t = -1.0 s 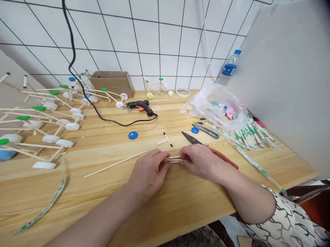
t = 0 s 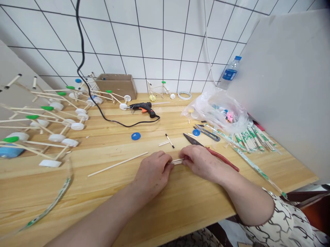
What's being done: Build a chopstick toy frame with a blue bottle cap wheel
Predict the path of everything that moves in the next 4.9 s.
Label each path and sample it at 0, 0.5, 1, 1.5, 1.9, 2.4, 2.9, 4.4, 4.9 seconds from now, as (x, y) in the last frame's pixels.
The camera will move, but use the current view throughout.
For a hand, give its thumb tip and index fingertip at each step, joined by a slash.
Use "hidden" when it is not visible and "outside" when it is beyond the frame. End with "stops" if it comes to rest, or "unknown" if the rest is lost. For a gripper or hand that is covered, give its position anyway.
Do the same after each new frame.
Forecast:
short wooden stick: (177, 161) (176, 161) (176, 161) (176, 160) (175, 161) (174, 161) (174, 160) (170, 163) (173, 161)
short wooden stick: (177, 163) (177, 163) (176, 163) (177, 163) (176, 164) (176, 164) (175, 163) (171, 165) (173, 164)
short wooden stick: hidden hidden hidden hidden hidden hidden hidden (171, 158) (170, 167)
left hand: (170, 164)/(171, 166) (170, 164)/(171, 166) (169, 164)/(170, 168) (168, 164)/(168, 168) (167, 162)/(168, 168) (168, 161)/(169, 166) (167, 159)/(169, 165) (168, 157)/(170, 160) (171, 161)/(168, 165)
right hand: (186, 160)/(182, 162) (186, 159)/(180, 162) (186, 160)/(179, 163) (184, 159)/(179, 159) (183, 159)/(180, 162) (183, 162)/(180, 166) (184, 159)/(182, 166) (174, 165)/(176, 167) (176, 161)/(179, 166)

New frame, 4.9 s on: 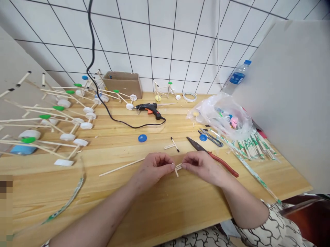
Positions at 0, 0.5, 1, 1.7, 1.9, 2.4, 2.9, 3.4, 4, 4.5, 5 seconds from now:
short wooden stick: hidden (177, 165) (175, 162) (176, 162) (175, 161) (173, 159) (170, 159) (161, 153) (160, 151) stops
short wooden stick: (176, 172) (172, 178) (167, 180) (167, 175) stops
left hand: (178, 167)/(174, 169) (171, 172)/(171, 178) (168, 171)/(168, 174) (169, 161)/(171, 163) (169, 161)/(169, 165) (163, 161)/(164, 164) (146, 154)/(145, 159) (145, 151)/(146, 152) (152, 152)/(154, 154) (160, 152)/(158, 154) (162, 152)/(161, 154)
right hand: (181, 167)/(184, 171) (186, 162)/(182, 165) (183, 160)/(179, 162) (184, 164)/(180, 168) (184, 164)/(180, 168) (182, 161)/(179, 163) (177, 158)/(176, 161) (167, 155)/(168, 156) (168, 150)/(171, 154) (171, 153)/(172, 156) (174, 153)/(175, 155)

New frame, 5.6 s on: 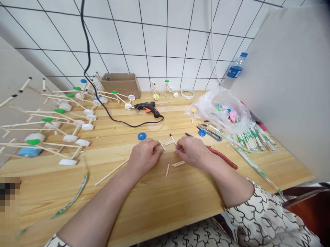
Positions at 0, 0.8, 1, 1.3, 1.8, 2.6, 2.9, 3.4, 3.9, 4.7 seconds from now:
short wooden stick: (177, 163) (177, 163) (177, 163) (177, 163) (177, 163) (167, 152) (156, 143) (157, 142) (157, 141) (154, 143)
short wooden stick: (179, 165) (179, 165) (179, 165) (179, 165) (179, 165) (179, 165) (179, 165) (179, 165) (179, 165) (170, 155)
left hand: (161, 148)/(161, 147) (162, 149)/(162, 147) (162, 149)/(162, 147) (162, 149)/(162, 148) (169, 156)/(170, 159) (161, 153)/(162, 157) (149, 144)/(151, 148) (151, 143)/(153, 146) (151, 142)/(153, 144) (143, 143)/(146, 145)
right hand: (176, 151)/(179, 153) (178, 155)/(181, 155) (180, 156)/(182, 157) (185, 158)/(184, 158) (187, 160)/(184, 163) (186, 159)/(184, 163) (186, 160)/(183, 163) (186, 159)/(183, 163) (186, 159)/(183, 163) (178, 154)/(175, 157)

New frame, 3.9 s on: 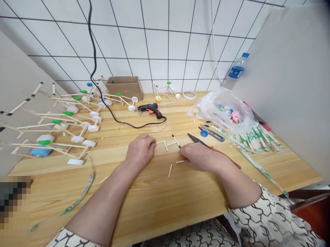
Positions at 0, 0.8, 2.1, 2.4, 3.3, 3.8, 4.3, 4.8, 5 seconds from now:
short wooden stick: (180, 162) (173, 156) (171, 159) (162, 153) (164, 152) (164, 152) (164, 153) stops
left hand: (154, 143)/(156, 145) (146, 144)/(149, 145) (168, 160)/(172, 161) (156, 155)/(157, 159) (157, 153)/(159, 157) (157, 152)/(159, 156) (158, 151)/(159, 155) (169, 172)/(168, 175) (166, 171)/(164, 177)
right hand: (188, 159)/(186, 163) (181, 154)/(178, 157) (176, 158)/(173, 161) (176, 153)/(174, 153) (177, 155)/(176, 156) stops

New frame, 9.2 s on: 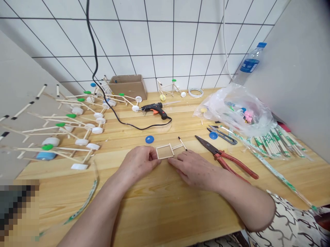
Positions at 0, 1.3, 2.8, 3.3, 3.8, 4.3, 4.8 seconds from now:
left hand: (159, 160)/(156, 164) (157, 160)/(157, 155) (156, 157)/(157, 155) (156, 154)/(156, 150) (157, 155)/(158, 154) (159, 152)/(157, 156) (159, 153)/(157, 157)

